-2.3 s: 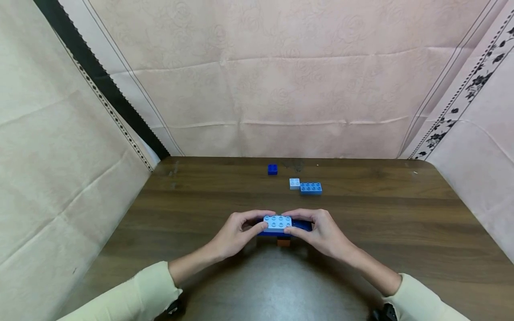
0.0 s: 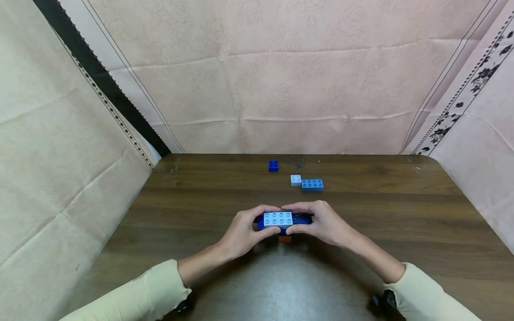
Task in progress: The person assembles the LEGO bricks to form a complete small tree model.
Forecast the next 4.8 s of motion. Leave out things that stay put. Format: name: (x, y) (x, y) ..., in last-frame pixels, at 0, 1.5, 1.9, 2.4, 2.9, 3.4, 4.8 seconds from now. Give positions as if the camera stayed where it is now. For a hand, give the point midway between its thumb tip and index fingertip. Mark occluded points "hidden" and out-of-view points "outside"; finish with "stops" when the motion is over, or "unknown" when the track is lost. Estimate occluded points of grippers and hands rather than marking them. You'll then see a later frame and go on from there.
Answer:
pale blue 2x2 LEGO brick: (296, 180) (296, 179) (295, 180) (295, 180) (298, 192) (305, 211) (301, 221)
right hand: (283, 218) (294, 176) (293, 178) (293, 179) (296, 191) (303, 210) (297, 223)

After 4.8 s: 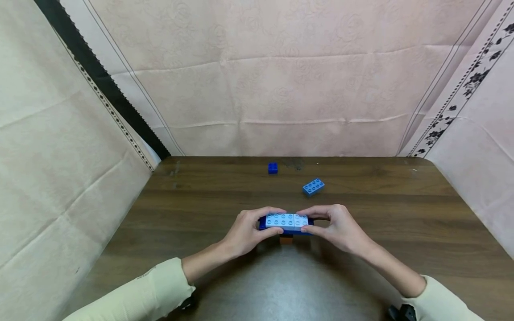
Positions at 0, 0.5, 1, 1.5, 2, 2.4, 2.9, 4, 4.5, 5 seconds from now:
medium blue 2x4 LEGO brick: (314, 186) (314, 186) (314, 186) (314, 186) (314, 186) (314, 186) (314, 186) (308, 187) (300, 188) (291, 195)
right hand: (297, 223) (297, 224) (296, 224) (295, 225) (294, 225) (291, 221) (305, 189) (312, 184) (305, 186) (298, 195)

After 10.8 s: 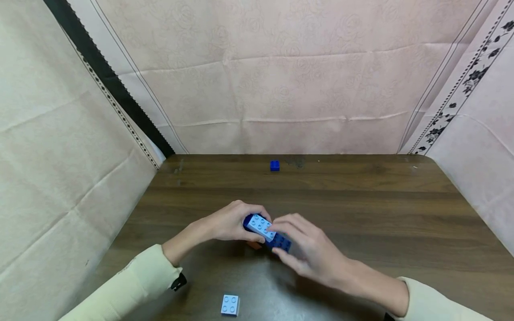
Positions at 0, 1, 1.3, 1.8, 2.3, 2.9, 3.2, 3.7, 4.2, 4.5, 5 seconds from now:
dark blue LEGO tree base with brown trunk: (269, 242) (276, 233) stops
pale blue 2x2 LEGO brick: (230, 305) (230, 305) (229, 305) (230, 301) (245, 258) (277, 224) (286, 218) (288, 222) stops
left hand: (265, 231) (272, 226) stops
right hand: (268, 242) (232, 306) (227, 307) (226, 300) (242, 257) (274, 225) (283, 221) stops

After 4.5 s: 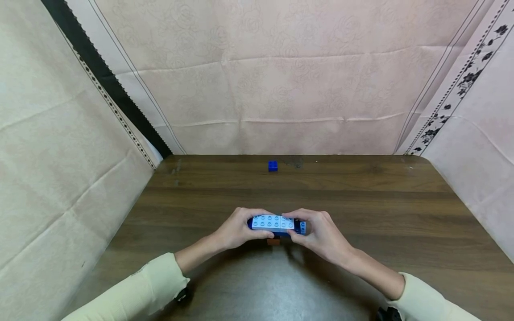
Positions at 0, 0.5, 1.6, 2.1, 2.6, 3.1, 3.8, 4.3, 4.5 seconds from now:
medium blue 2x4 LEGO brick: (303, 227) (303, 227) (303, 227) (301, 227) (298, 213) (293, 199) (274, 217) stops
right hand: (284, 225) (283, 226) (290, 224) (294, 226) (300, 215) (296, 202) (277, 218) stops

